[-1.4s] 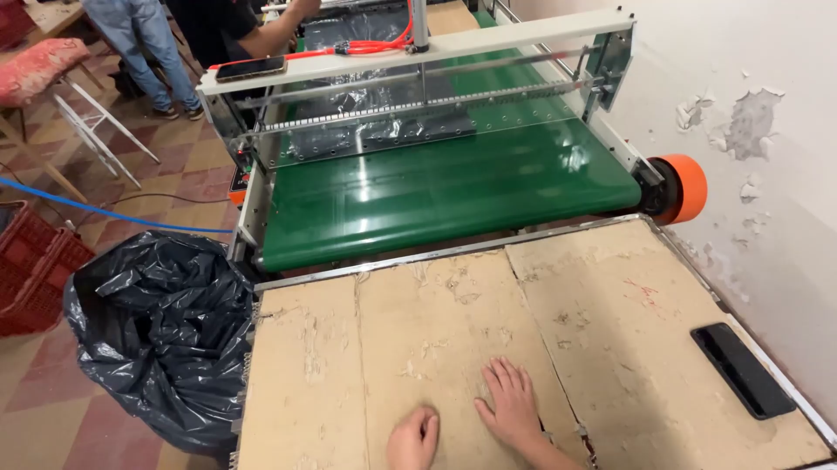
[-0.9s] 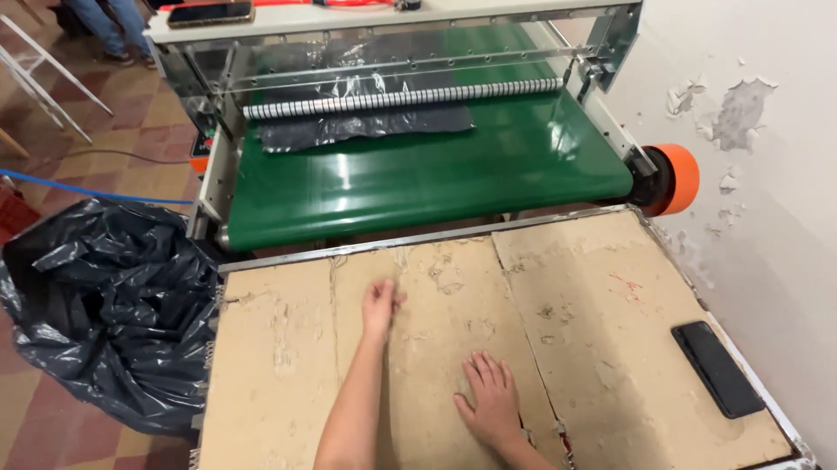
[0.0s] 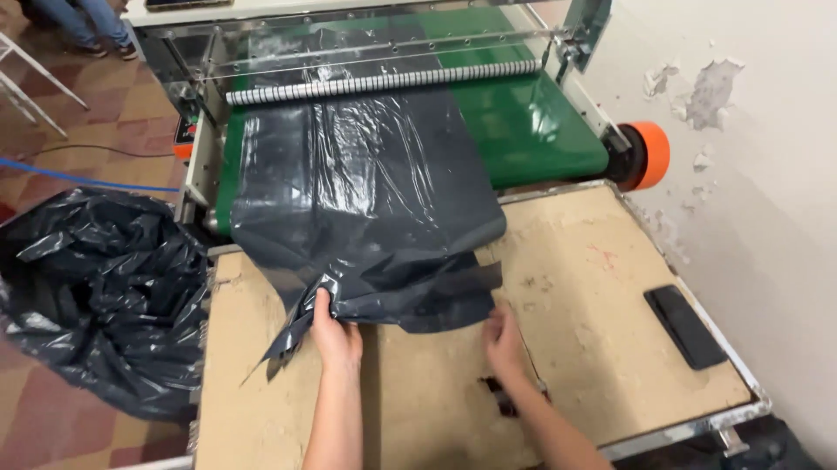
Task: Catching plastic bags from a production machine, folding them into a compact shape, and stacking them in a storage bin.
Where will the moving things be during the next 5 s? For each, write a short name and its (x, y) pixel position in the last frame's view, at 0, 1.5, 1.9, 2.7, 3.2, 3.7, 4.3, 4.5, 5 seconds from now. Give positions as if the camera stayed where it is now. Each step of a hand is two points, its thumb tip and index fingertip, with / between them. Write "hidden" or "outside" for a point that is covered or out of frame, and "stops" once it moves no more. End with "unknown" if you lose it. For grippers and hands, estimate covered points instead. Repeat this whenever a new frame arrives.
black plastic bag: (366, 202) (404, 304) (401, 312) (403, 322) (397, 297) (404, 296) (409, 348) (411, 344) (413, 354)
left hand: (322, 283)/(324, 285) (263, 441)/(244, 469) (268, 461)/(244, 464) (347, 371)/(324, 346) (395, 302)/(376, 279) (384, 291)/(371, 264) (261, 338)/(256, 319) (211, 349)/(213, 339) (336, 305)/(323, 288)
right hand: (488, 325)/(494, 308) (555, 364)/(562, 350) (562, 375)/(576, 353) (458, 348)/(469, 316) (472, 215)/(497, 200) (484, 213)/(492, 205) (534, 265)/(518, 271) (543, 255)/(528, 253) (476, 255)/(479, 243)

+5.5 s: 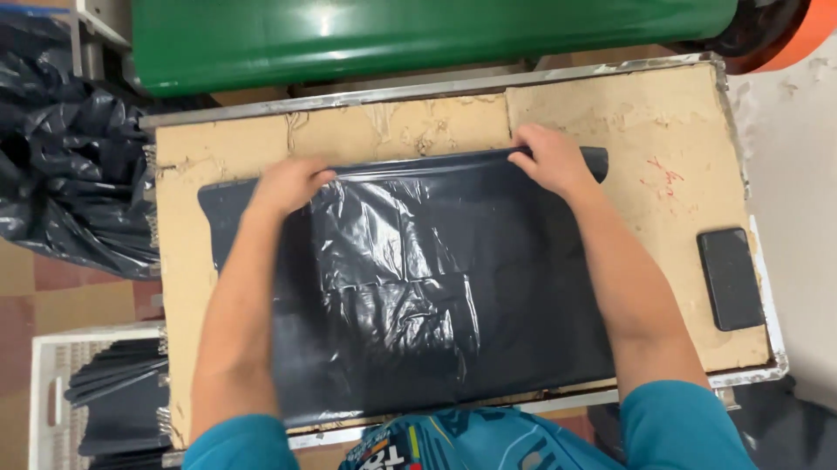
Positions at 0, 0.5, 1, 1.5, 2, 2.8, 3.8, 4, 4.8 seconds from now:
black plastic bag: (412, 285) (411, 287) (412, 321) (414, 325) (415, 313) (423, 309) (499, 301) (499, 304) (516, 411)
left hand: (334, 174)/(328, 170) (208, 192)/(205, 188) (234, 384)/(229, 378) (396, 370)/(387, 334) (370, 315)/(337, 280) (309, 385)/(323, 373) (413, 298)/(414, 299) (419, 292)/(408, 292) outside/(459, 464)
right hand: (513, 156)/(516, 147) (576, 149)/(572, 145) (606, 346)/(593, 359) (407, 380)/(407, 338) (461, 299)/(482, 263) (374, 389)/(367, 346) (487, 379)/(478, 370) (503, 394)/(495, 397) (576, 341)/(576, 311)

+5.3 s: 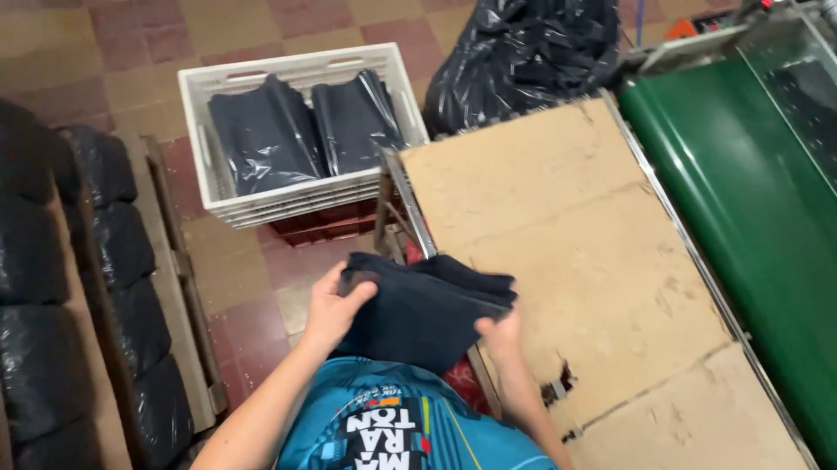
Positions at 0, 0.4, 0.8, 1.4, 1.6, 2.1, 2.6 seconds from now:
black plastic bag: (421, 311) (292, 204) (283, 129) (348, 130) (346, 135) (350, 121) (353, 131)
left hand: (378, 282)/(369, 273) (222, 157)/(217, 155) (224, 81)/(221, 82) (313, 89)/(309, 96) (315, 97)/(303, 101) (330, 135)/(327, 93) (333, 143)/(329, 107)
right hand: (474, 316)/(491, 282) (337, 228)/(342, 219) (305, 110)/(332, 120) (378, 118)/(388, 120) (377, 119)/(385, 126) (379, 111)/(356, 71) (381, 128)/(358, 89)

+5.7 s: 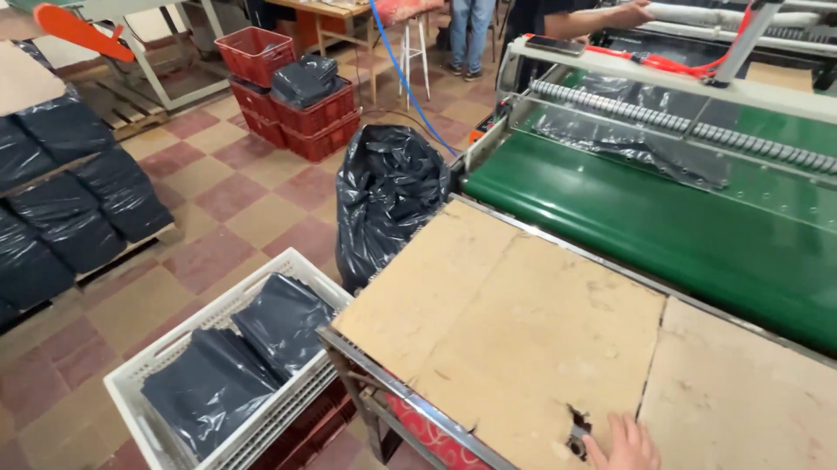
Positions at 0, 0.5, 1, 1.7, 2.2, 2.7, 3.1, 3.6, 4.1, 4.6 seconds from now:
black plastic bag: (630, 131) (630, 131) (630, 131) (630, 131) (630, 131) (630, 131) (607, 171) (625, 148) (576, 161) (569, 230)
right hand: (585, 435)/(611, 415) (589, 430)/(628, 415) (591, 438)/(627, 416) (591, 437)/(628, 420) (588, 437)/(628, 421) (584, 443)/(625, 425) (585, 444)/(625, 427) (641, 395)/(686, 390) outside (741, 379)/(772, 371)

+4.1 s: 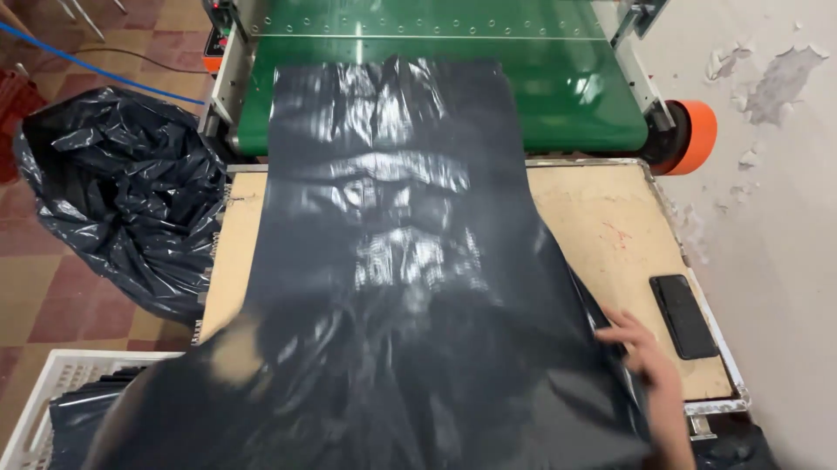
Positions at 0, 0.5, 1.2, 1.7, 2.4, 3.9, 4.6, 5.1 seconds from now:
black plastic bag: (392, 281) (408, 221) (398, 204) (450, 232) (452, 252) (461, 180) (443, 177) (424, 199)
left hand: (158, 441)/(148, 408) (305, 115)/(289, 86) (256, 320)/(250, 328) (239, 341)/(228, 356) (235, 337)/(246, 346) (405, 261)/(393, 236) (400, 258)/(394, 231) (306, 253)/(297, 239)
right hand: (624, 360)/(640, 375) (586, 230)/(601, 209) (554, 295)/(561, 298) (560, 329)/(566, 327) (563, 331)/(566, 340) (458, 231)/(470, 206) (512, 177)/(529, 164) (542, 245)/(538, 242)

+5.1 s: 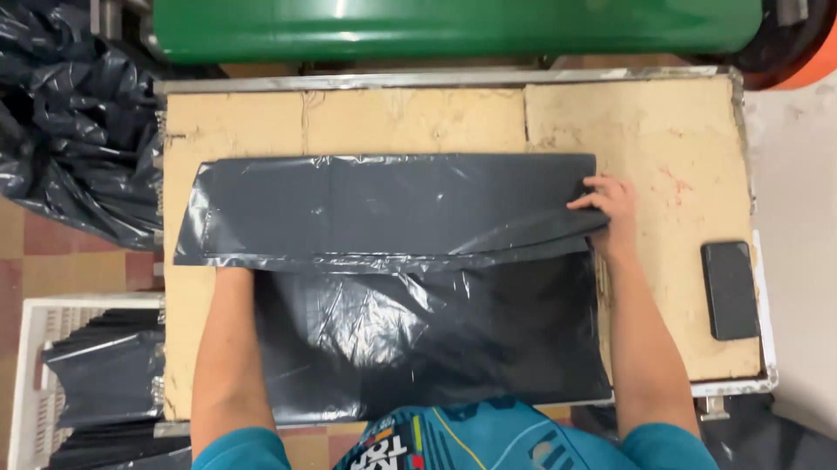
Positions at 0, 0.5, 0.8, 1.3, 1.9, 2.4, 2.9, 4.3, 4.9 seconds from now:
black plastic bag: (412, 281) (416, 288) (417, 287) (415, 269) (407, 285) (407, 286) (413, 293) (430, 310) (502, 297)
left hand: (278, 211)/(266, 190) (275, 196)/(261, 164) (313, 201)/(288, 162) (218, 187)/(205, 187) (271, 360)/(268, 355) (275, 360)/(279, 346) (374, 343)/(358, 304) (352, 412)/(354, 399) (409, 292)/(410, 292)
right hand: (574, 206)/(570, 204) (530, 207)/(515, 187) (516, 199)/(526, 161) (600, 159)/(598, 153) (551, 331)/(544, 307) (527, 311)/(524, 324) (430, 350)/(434, 303) (373, 400)/(367, 373) (494, 370)/(481, 354)

